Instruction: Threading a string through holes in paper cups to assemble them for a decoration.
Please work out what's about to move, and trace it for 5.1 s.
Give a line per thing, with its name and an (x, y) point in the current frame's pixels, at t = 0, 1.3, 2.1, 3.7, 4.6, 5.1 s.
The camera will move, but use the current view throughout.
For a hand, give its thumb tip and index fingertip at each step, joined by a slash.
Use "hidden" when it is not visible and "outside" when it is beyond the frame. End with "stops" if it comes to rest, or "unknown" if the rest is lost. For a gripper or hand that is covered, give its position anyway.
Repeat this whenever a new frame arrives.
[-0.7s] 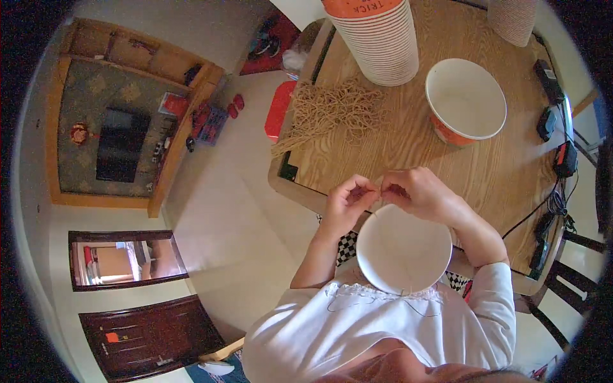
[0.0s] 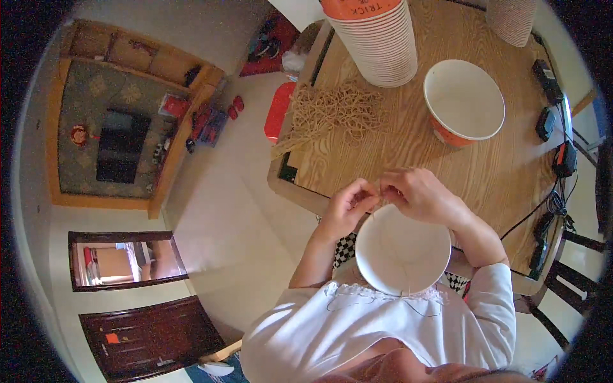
piece of tan twine: (377, 213) (379, 216) (376, 212) (381, 232) stops
left hand: (375, 199)/(374, 196) (375, 201)/(374, 195) (380, 198)/(378, 195) (391, 186)/(393, 184) (385, 182)/(387, 181) (383, 182)/(385, 182)

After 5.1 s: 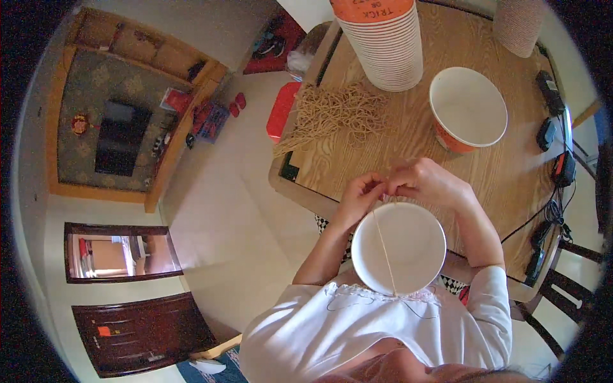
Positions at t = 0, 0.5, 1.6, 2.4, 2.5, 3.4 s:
orange paper cup with white inside: (398, 249) (397, 249) (396, 253) (388, 245) (388, 246) (347, 187)
piece of tan twine: (380, 235) (377, 236) (376, 240) (390, 224) (390, 224) (353, 183)
left hand: (384, 185)/(386, 185) (388, 197)/(391, 190) (388, 200)/(389, 197) (353, 230)/(350, 206) (358, 238)/(354, 212) (319, 207)/(314, 187)
right hand: (399, 196)/(395, 192) (403, 204)/(399, 199) (404, 207)/(401, 204) (393, 265)/(387, 250) (391, 263)/(386, 249) (353, 244)/(347, 219)

